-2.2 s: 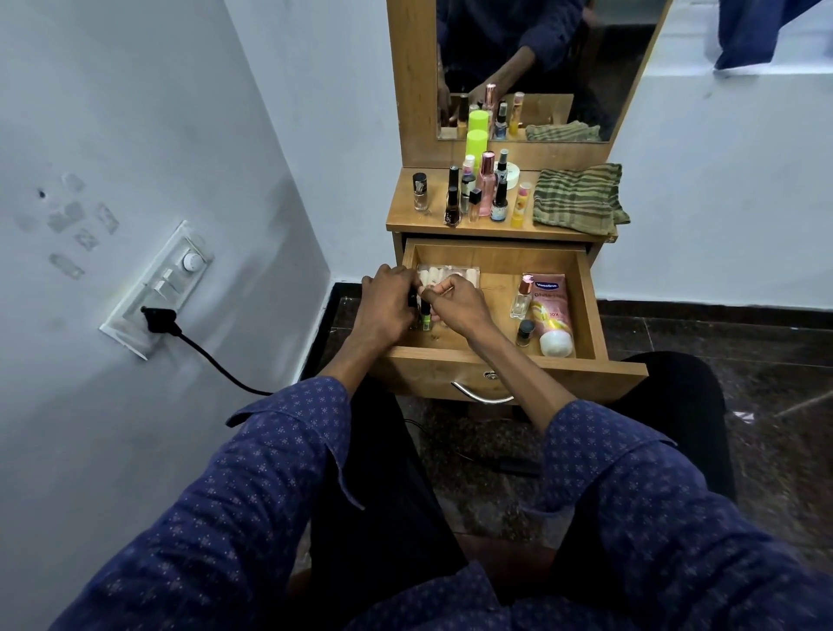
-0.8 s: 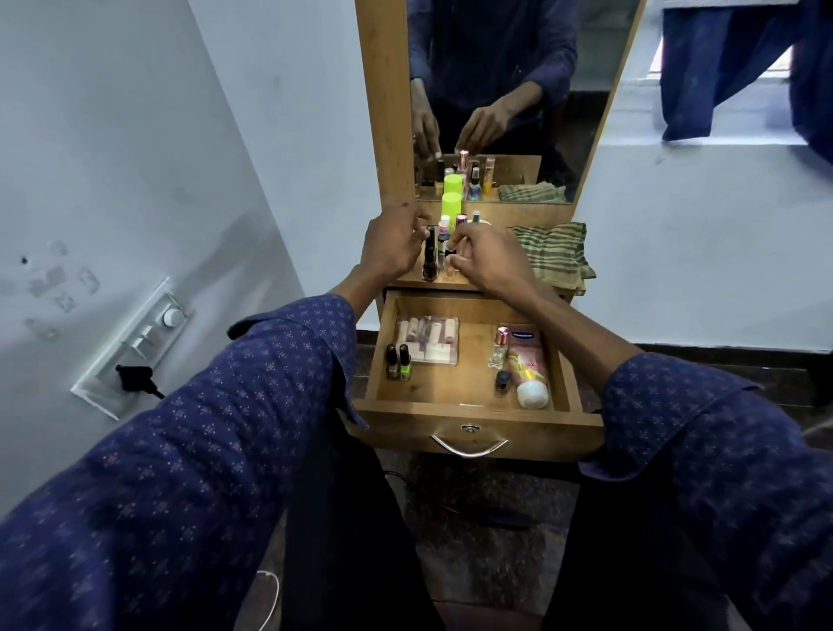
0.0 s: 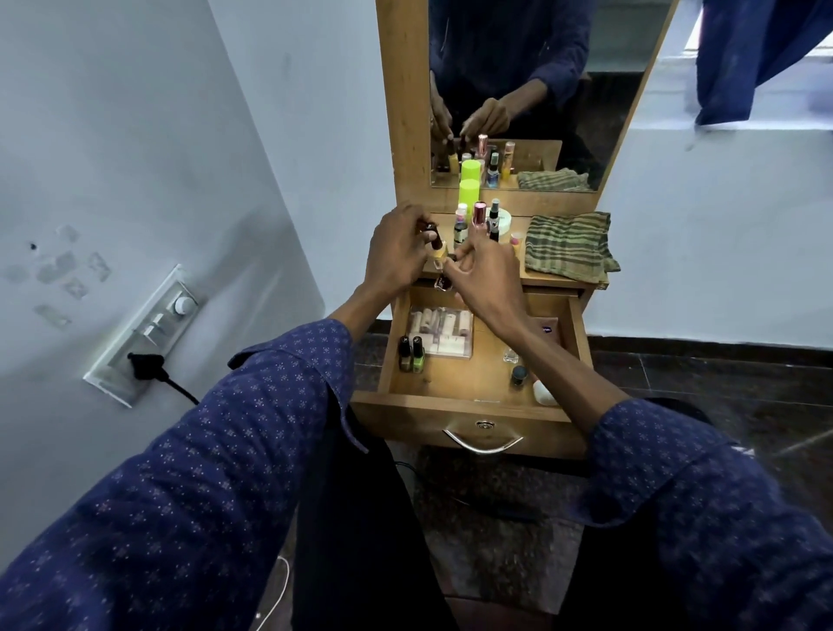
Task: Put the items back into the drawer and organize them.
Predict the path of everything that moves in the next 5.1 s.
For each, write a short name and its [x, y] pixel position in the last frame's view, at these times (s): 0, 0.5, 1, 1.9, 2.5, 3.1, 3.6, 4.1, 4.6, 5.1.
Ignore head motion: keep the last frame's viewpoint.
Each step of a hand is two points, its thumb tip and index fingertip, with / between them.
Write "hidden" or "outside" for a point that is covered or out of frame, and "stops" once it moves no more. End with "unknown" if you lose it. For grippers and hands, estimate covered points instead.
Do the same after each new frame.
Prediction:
amber nail polish with dark cap: [436, 245] [437, 328] [438, 336] [433, 349] [429, 357] stops
dark nail polish with patterned cap: [445, 277] [464, 340] [466, 349] [458, 361] [459, 359] [448, 358] [411, 370] [404, 374] stops
left hand: [421, 241]/[431, 231] [425, 309]/[428, 304] [451, 334]/[439, 328] [440, 350]/[437, 345] [428, 376]/[429, 346] [426, 376]/[425, 315] [400, 373]/[396, 339] [403, 374]/[399, 339] [426, 343]/[412, 325] [417, 257]/[414, 237]
right hand: [444, 259]/[456, 261] [472, 324]/[477, 328] [468, 328]/[479, 336] [463, 341]/[471, 349] [468, 341]/[477, 349] [461, 341]/[466, 346] [419, 367]/[406, 357] [413, 373]/[402, 360] [436, 335]/[429, 330] [494, 248]/[491, 241]

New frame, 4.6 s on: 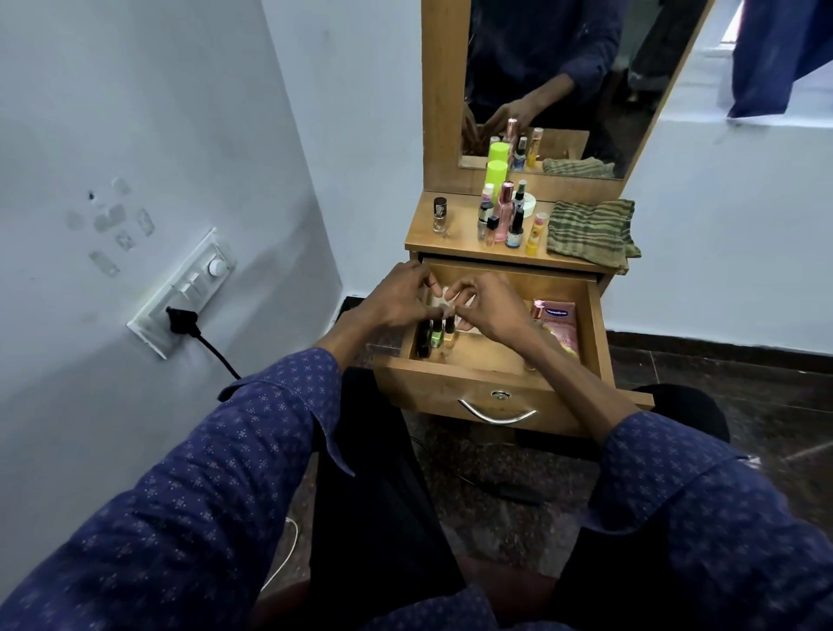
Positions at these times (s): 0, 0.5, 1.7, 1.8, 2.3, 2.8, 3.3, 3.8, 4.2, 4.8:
clear nail polish with patterned dark cap: [439, 216] [439, 214] [435, 221] [434, 221] [447, 248] [497, 324] [497, 336] stops
clear nail polish with black cap: [483, 220] [483, 220] [474, 220] [471, 221] [468, 250] [516, 329] [513, 337] stops
left hand: [447, 315]/[435, 297] [444, 232]/[442, 212] [434, 220]/[432, 208] [432, 222]/[432, 208] [446, 245]/[443, 234] [494, 332]/[494, 319] [496, 341]/[498, 327] [511, 335]/[502, 314] [494, 255]/[486, 259] [497, 195]/[486, 203]
right hand: [457, 307]/[452, 302] [520, 225]/[517, 218] [471, 214]/[480, 200] [472, 214]/[477, 206] [464, 249]/[471, 238] [519, 329]/[519, 321] [519, 336]/[516, 322] [519, 329]/[519, 318] [539, 252]/[536, 252] [522, 210]/[526, 198]

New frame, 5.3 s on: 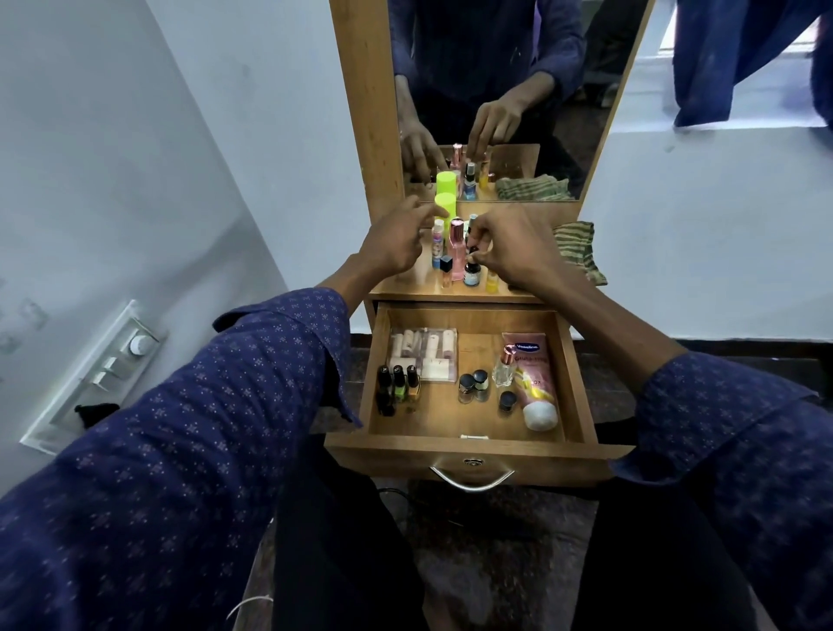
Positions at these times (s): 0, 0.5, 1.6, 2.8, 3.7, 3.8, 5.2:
dark nail polish with white cap: [439, 226] [421, 241] [413, 384] [397, 404] stops
pale blue nail polish with black cap: [472, 269] [474, 268] [434, 386] [413, 407] stops
left hand: [411, 237]/[443, 215] [415, 233]/[417, 231] [413, 378]/[409, 373] [400, 407]/[400, 398] [397, 401]/[398, 391] [399, 399]/[398, 385] [440, 235]/[441, 224]
right hand: [475, 254]/[476, 248] [476, 253]/[479, 243] [439, 375]/[443, 369] [407, 412]/[419, 398] [426, 421]/[427, 407] [430, 413]/[429, 401] [479, 222]/[466, 212]

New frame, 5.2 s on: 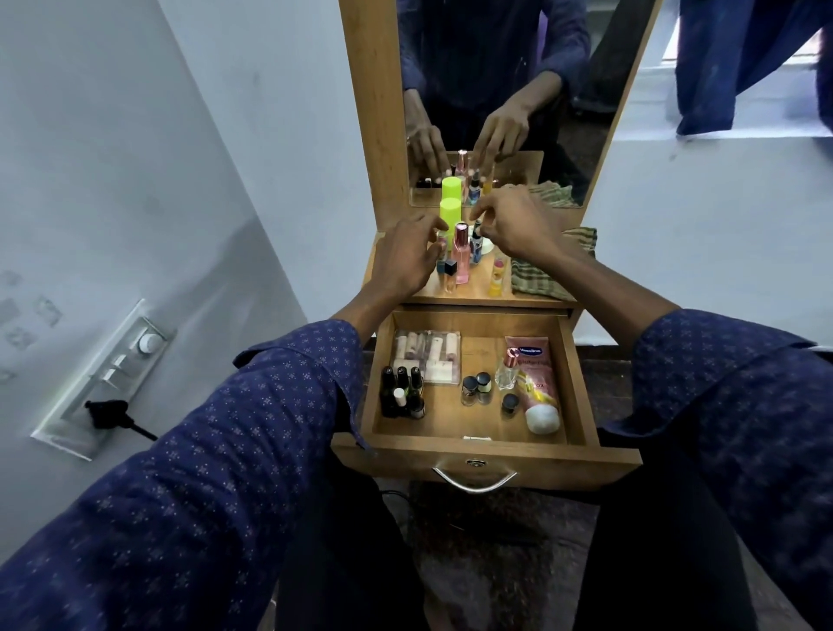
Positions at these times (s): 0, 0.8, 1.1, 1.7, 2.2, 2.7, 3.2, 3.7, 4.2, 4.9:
clear nail polish with patterned dark cap: [469, 389] [469, 389] [469, 389] [469, 389] [469, 389] [469, 389] [470, 386] [470, 383] [455, 369] [401, 404]
clear nail polish with black cap: [484, 386] [484, 386] [484, 386] [484, 386] [484, 386] [484, 386] [484, 386] [484, 388] [483, 382] [423, 394]
slim pink and blue bottle: [441, 254] [437, 281] [430, 360] [437, 400] [441, 395] [438, 400] stops
blue spray bottle with black top: [476, 243] [488, 259] [457, 358] [469, 412] stops
left hand: [445, 238]/[446, 228] [425, 270]/[415, 266] [428, 347]/[418, 344] [444, 390]/[444, 378] [442, 390]/[443, 379] [443, 397]/[440, 385] [475, 374]/[467, 366] [471, 377]/[465, 370] [455, 368]/[453, 360] [400, 398]/[402, 385]
right hand: [484, 226]/[471, 217] [502, 233]/[503, 227] [467, 340]/[466, 333] [471, 402]/[466, 392] [466, 361]/[475, 360] [487, 370]/[486, 369] [503, 389]/[503, 371] [500, 381]/[493, 358] [487, 381]/[496, 374] [421, 405]/[433, 387]

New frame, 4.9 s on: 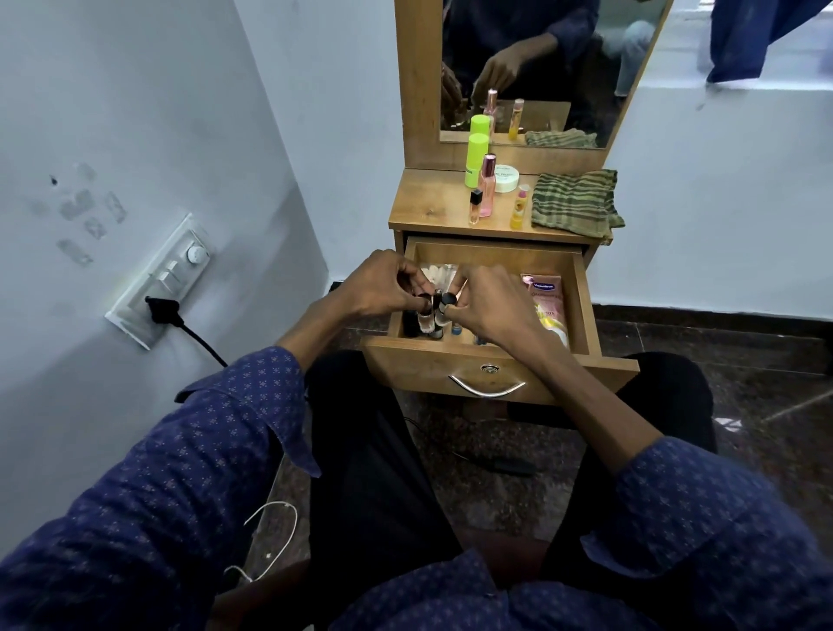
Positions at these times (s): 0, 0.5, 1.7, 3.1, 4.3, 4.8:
clear nail polish with black cap: [445, 308] [427, 326] hidden hidden hidden hidden
small bottle with wide dark cap: hidden hidden [520, 330] [439, 329] stops
left hand: [425, 308]/[427, 297] [415, 332]/[414, 322] [428, 337]/[424, 325] stops
right hand: [443, 315]/[456, 299] [428, 327]/[435, 321] [518, 319]/[521, 307] [447, 334]/[441, 322] [451, 335]/[443, 343] [452, 334]/[449, 344]

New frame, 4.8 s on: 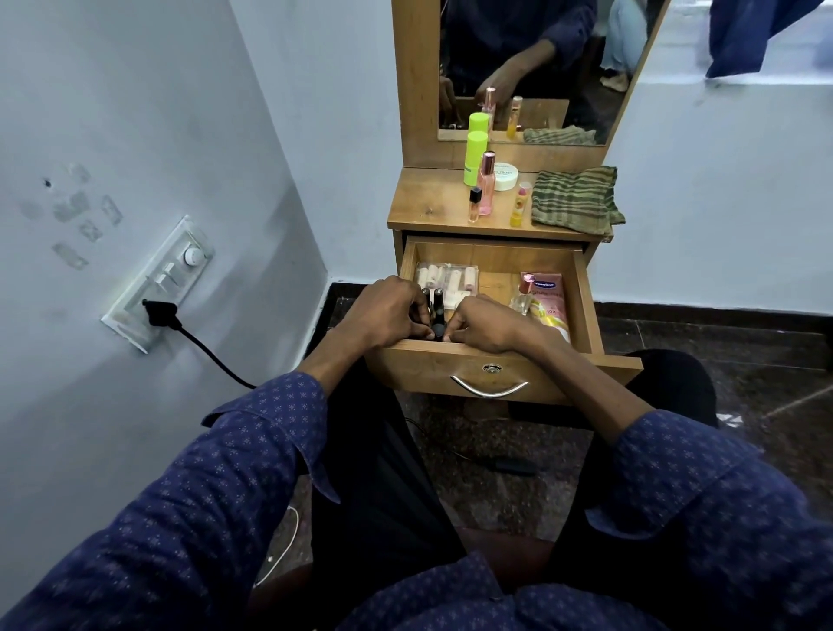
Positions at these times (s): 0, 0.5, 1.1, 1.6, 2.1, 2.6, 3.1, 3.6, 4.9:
slim pink and blue bottle: [458, 322] [458, 322] [463, 310] [469, 291] [453, 307] [420, 323] [409, 325] hidden hidden
slim yellow bottle: [519, 206] [519, 206] [519, 206] [518, 207] [472, 290] [437, 324] [426, 325] hidden hidden
left hand: [431, 337]/[421, 325] [454, 311]/[450, 296] [465, 300]/[459, 291] [469, 285]/[459, 277] [447, 294]/[440, 285] [417, 314]/[415, 306] [407, 321]/[408, 312] [405, 336]/[410, 327] [436, 337]/[443, 332]
right hand: [452, 333]/[450, 344] [480, 297]/[475, 297] [493, 218]/[492, 191] [517, 198]/[523, 182] [470, 275]/[481, 269] [432, 326]/[447, 317] [419, 321]/[427, 311] [423, 334]/[419, 330] [504, 326]/[501, 317]

